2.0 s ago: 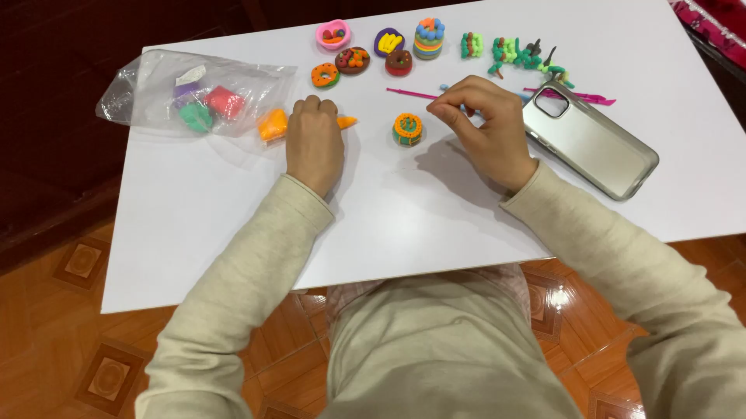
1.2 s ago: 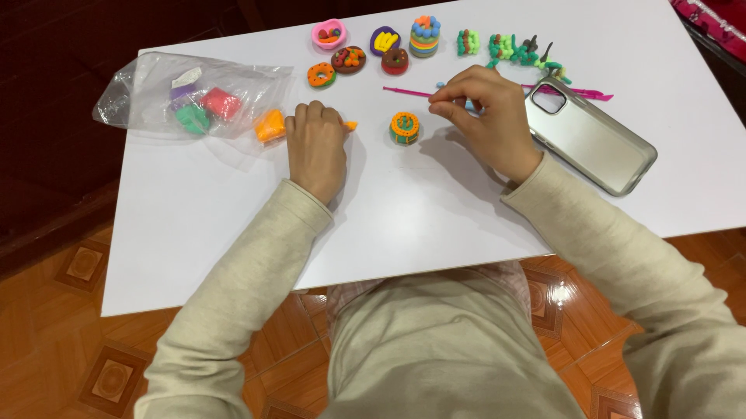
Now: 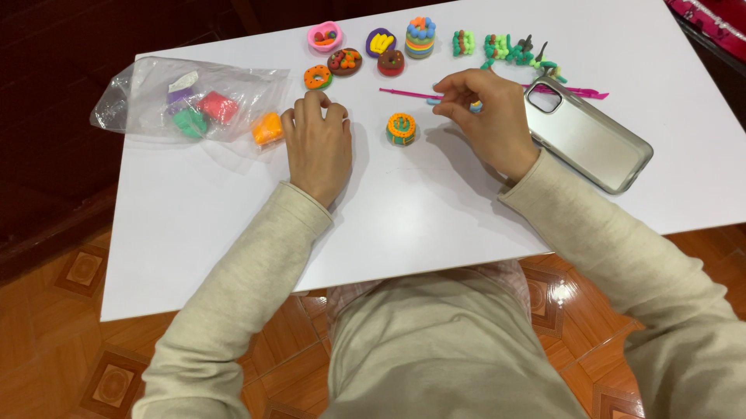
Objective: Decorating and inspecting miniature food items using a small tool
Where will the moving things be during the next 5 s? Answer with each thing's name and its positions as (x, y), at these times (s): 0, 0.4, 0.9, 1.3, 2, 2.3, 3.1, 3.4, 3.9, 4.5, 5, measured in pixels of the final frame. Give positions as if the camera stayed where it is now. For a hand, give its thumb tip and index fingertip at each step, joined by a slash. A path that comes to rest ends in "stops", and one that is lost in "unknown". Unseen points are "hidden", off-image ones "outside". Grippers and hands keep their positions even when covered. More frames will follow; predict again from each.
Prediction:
tapered orange clay piece: (333, 116) (330, 115) hidden hidden (333, 117) (332, 118) (321, 126) stops
left hand: (341, 120)/(340, 116) (344, 121)/(345, 120) (347, 124)/(347, 123) (347, 126)/(348, 124) (351, 127)/(350, 124) (354, 120)/(359, 115) (407, 138)/(404, 137) (410, 139)/(410, 139) (405, 135)/(395, 133) (405, 138)/(407, 145) (379, 120)/(372, 119)
right hand: (434, 105)/(438, 91) (437, 102)/(438, 88) (454, 85)/(438, 87) (452, 90)/(432, 91) (439, 99)/(437, 87) (425, 109)/(432, 90) (415, 118)/(404, 111) (420, 114)/(414, 103) (417, 116)/(413, 115) (406, 137)/(407, 134) (413, 125)/(413, 132)

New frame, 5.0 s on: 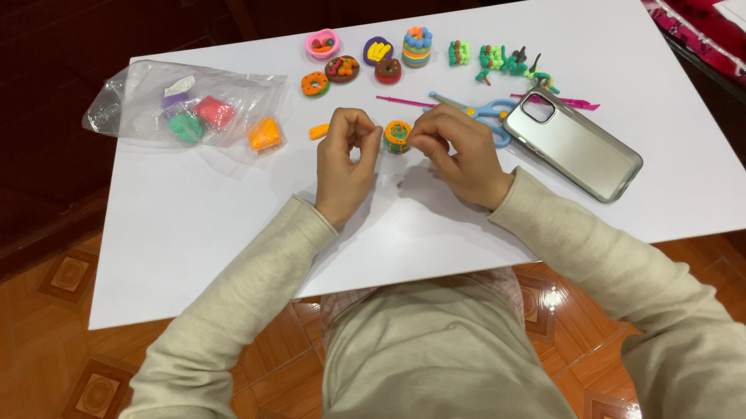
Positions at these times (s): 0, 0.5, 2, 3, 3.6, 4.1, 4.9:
left hand: (377, 127)/(370, 126) (382, 131)/(390, 122) (356, 124)/(369, 121) stops
right hand: (410, 132)/(410, 139) (405, 139)/(408, 136) (446, 149)/(451, 146) (448, 155)/(455, 161) (449, 149)/(463, 159) (461, 139)/(464, 155) (456, 154)/(472, 165)

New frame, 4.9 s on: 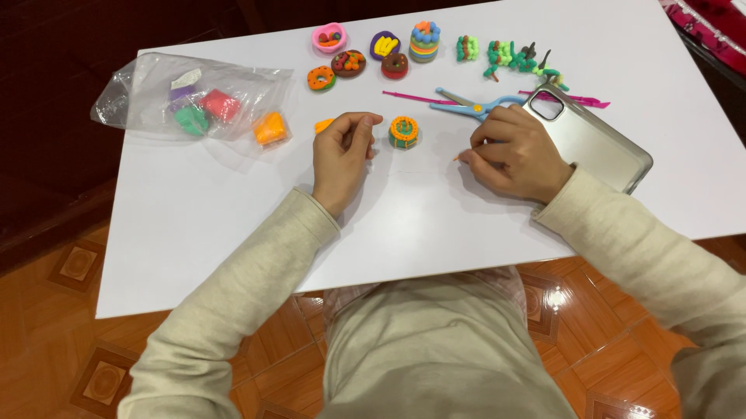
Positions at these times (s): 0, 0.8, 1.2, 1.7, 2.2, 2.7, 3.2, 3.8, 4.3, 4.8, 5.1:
green and orange miniature clay cake: (403, 133) (403, 133) (403, 133) (403, 133) (405, 132) (414, 128) (415, 131) (420, 132) stops
tiny thin orange clay strip: (457, 159) (454, 159) (453, 158) (453, 156) (451, 157) (430, 143) (426, 143) (434, 139) hidden hidden hidden
left hand: (367, 119)/(380, 119) (371, 120)/(382, 120) (378, 133)/(383, 117) (395, 156)/(389, 96) (400, 148)/(386, 93) (414, 144)/(389, 101) (414, 146)/(400, 104) (401, 136)/(415, 118) stops
right hand: (462, 150)/(478, 161) (454, 158)/(459, 157) (461, 141)/(465, 139) (454, 153)/(463, 149) (455, 149)/(462, 147) (436, 137)/(437, 136) (425, 137)/(436, 136) (434, 132)/(442, 133) stops

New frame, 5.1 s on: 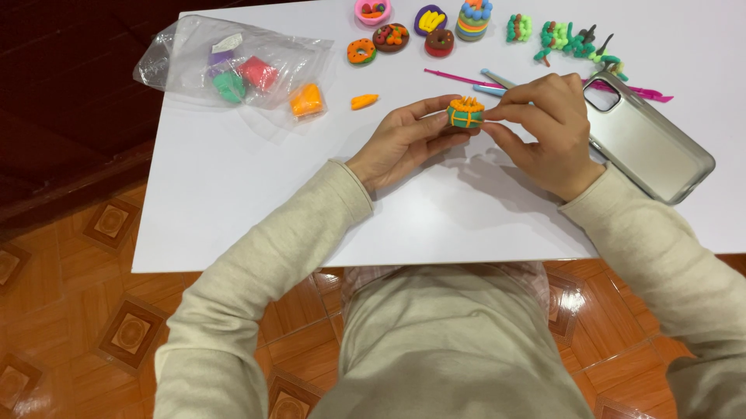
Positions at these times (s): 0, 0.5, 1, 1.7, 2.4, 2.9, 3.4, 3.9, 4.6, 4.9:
green and orange miniature clay cake: (465, 113) (465, 111) (466, 113) (439, 87) (432, 84) stops
left hand: (446, 117)/(463, 100) (443, 115)/(465, 98) (446, 119)/(466, 101) (422, 94)/(430, 81) (413, 89)/(424, 80) stops
right hand: (482, 119)/(491, 116) (484, 115)/(493, 114) (481, 115)/(488, 115) (476, 130)/(483, 127) (483, 150)/(468, 130) (480, 152)/(475, 137) (481, 155)/(476, 144) (480, 156)/(475, 146) (506, 124)/(488, 114) (505, 133)/(478, 131)

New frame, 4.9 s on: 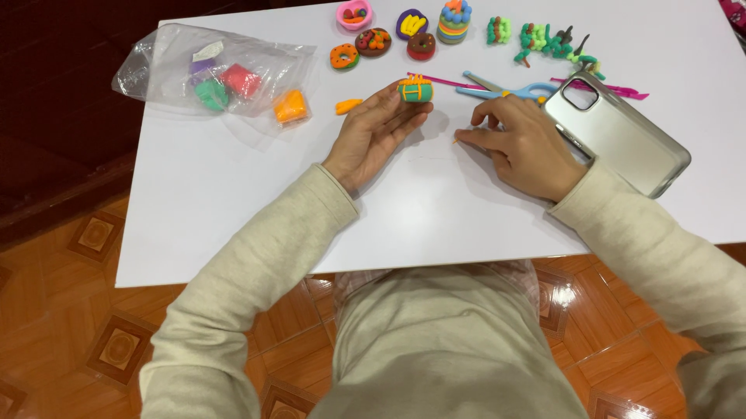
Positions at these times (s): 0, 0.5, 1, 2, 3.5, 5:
tiny thin orange clay strip: (456, 140) (458, 142) (458, 136) hidden (467, 126) (462, 126)
right hand: (488, 135)/(462, 134) (493, 134)/(465, 140) (501, 130)/(469, 134) (492, 139)/(457, 142) (496, 124)/(472, 118) (500, 126)/(481, 140)

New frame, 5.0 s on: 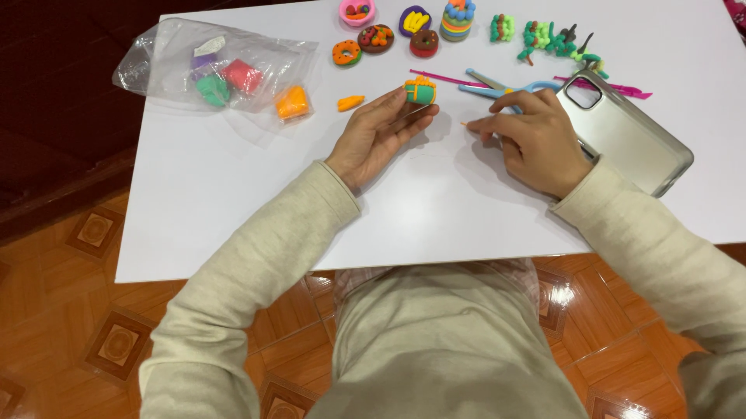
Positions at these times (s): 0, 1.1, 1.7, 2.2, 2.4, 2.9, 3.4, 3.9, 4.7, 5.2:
tiny thin orange clay strip: (464, 123) hidden hidden (462, 139) (464, 140) (464, 142) (468, 145) (468, 145) (468, 145) (462, 148)
right hand: (503, 124)/(483, 138) (496, 129)/(477, 141) (507, 130)/(485, 147) (512, 131)/(489, 153) (513, 135)/(493, 160) (511, 137)/(495, 161) (528, 119)/(505, 144) (508, 136)/(491, 160) (487, 130)/(490, 125) (466, 143)/(476, 137)

